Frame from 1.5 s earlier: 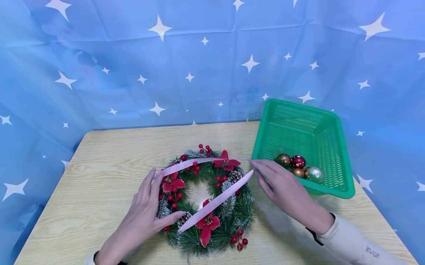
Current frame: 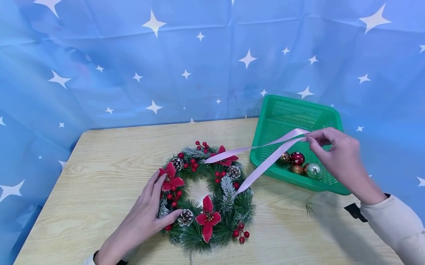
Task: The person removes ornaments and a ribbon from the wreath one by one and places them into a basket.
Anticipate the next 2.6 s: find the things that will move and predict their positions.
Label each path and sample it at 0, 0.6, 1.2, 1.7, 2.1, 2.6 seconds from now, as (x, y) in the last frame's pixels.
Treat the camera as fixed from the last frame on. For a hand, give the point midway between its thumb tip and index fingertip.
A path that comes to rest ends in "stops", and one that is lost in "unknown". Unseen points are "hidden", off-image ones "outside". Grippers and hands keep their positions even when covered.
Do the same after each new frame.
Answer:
pink ribbon: (303, 132) (319, 133) (326, 130) (318, 132) (303, 143) (298, 146)
right hand: (314, 140) (331, 137) (340, 131) (331, 137) (315, 152) (313, 157)

